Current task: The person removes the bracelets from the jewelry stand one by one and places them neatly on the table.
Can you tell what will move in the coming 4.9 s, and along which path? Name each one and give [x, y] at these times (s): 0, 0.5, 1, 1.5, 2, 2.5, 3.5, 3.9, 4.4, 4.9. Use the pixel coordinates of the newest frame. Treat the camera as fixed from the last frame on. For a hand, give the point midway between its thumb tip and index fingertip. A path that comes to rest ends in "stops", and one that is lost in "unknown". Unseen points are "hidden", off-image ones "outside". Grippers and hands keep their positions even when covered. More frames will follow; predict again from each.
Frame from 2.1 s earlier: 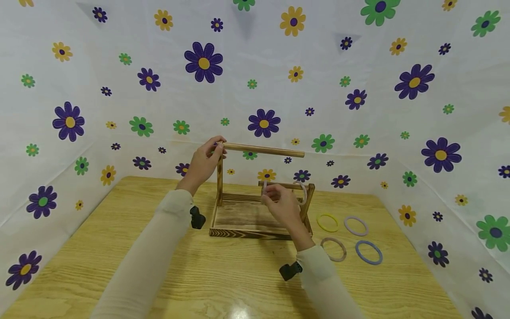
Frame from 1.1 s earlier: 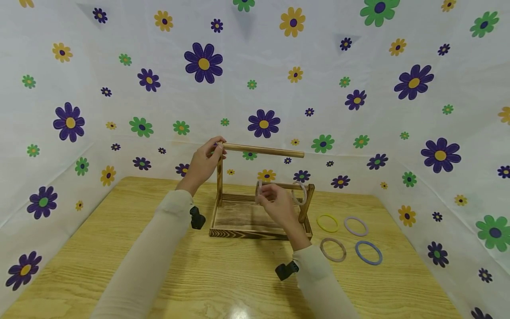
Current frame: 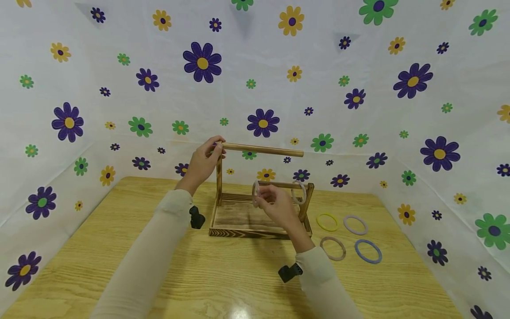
dusty pink bangle bracelet: [255, 194] [256, 197] [258, 201] [263, 205] [265, 209] [266, 212] [269, 218] [272, 220] [273, 224] [274, 227]
right hand: [258, 194] [260, 197] [263, 201] [267, 203] [269, 207] [270, 210] [275, 213] [277, 214] [278, 217] [281, 219]

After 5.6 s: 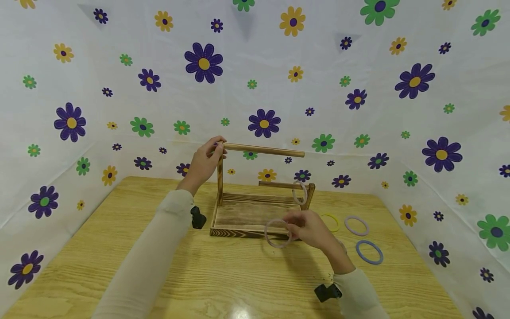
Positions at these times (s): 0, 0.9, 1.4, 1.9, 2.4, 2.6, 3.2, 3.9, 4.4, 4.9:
dusty pink bangle bracelet: [278, 233] [284, 240] [287, 243] [290, 246] [293, 249] [294, 249] [296, 250] [298, 251] [302, 253] [303, 254]
right hand: [284, 222] [289, 227] [293, 229] [295, 232] [297, 234] [298, 235] [299, 236] [302, 238] [304, 239] [306, 240]

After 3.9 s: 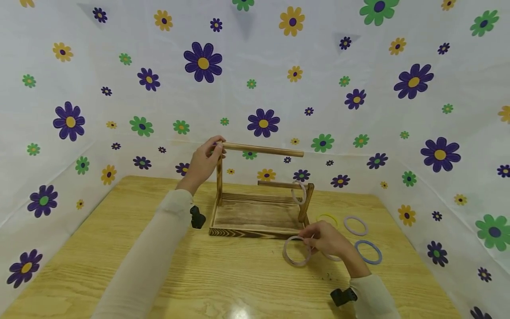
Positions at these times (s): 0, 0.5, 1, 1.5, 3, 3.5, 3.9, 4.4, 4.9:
dusty pink bangle bracelet: [297, 251] [300, 253] [302, 254] [303, 256] stops
right hand: [300, 237] [303, 239] [305, 240] [305, 243] [305, 246] stops

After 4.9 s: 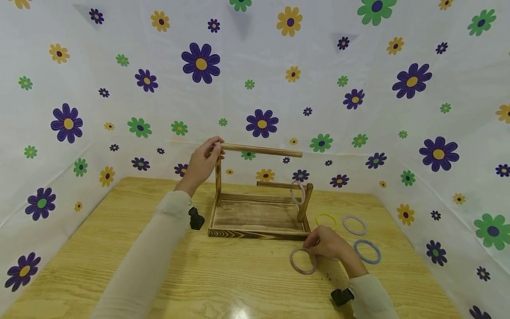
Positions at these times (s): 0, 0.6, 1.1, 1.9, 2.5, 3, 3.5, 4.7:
right hand: [305, 249] [305, 249] [305, 248] [306, 245] [310, 209] [305, 196] [303, 194] [301, 192]

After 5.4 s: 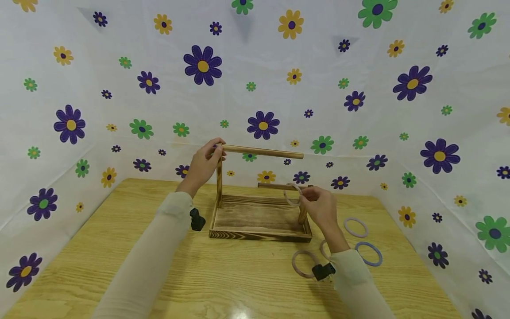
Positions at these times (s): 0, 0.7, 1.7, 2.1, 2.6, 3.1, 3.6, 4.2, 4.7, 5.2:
pale translucent pink bangle bracelet: [293, 195] [290, 195] [286, 195] [284, 195] [281, 195] [279, 195] [276, 195] [271, 194] [264, 193] [259, 193]
right hand: [301, 194] [298, 193] [295, 193] [292, 193] [289, 193] [287, 192] [285, 192] [279, 191] [273, 190] [270, 191]

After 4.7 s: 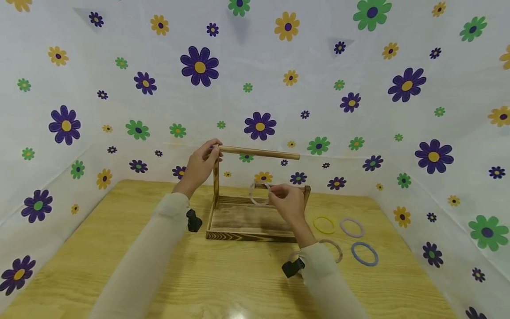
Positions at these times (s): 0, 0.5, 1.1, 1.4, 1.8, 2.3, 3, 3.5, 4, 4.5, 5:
pale translucent pink bangle bracelet: [261, 193] [257, 194] [255, 198] [256, 201] [257, 205] [260, 209] [263, 221] [263, 229] [263, 238] [263, 247] [263, 252]
right hand: [270, 191] [267, 192] [265, 194] [267, 197] [268, 200] [271, 204] [272, 213] [273, 220] [272, 227] [273, 233] [272, 240]

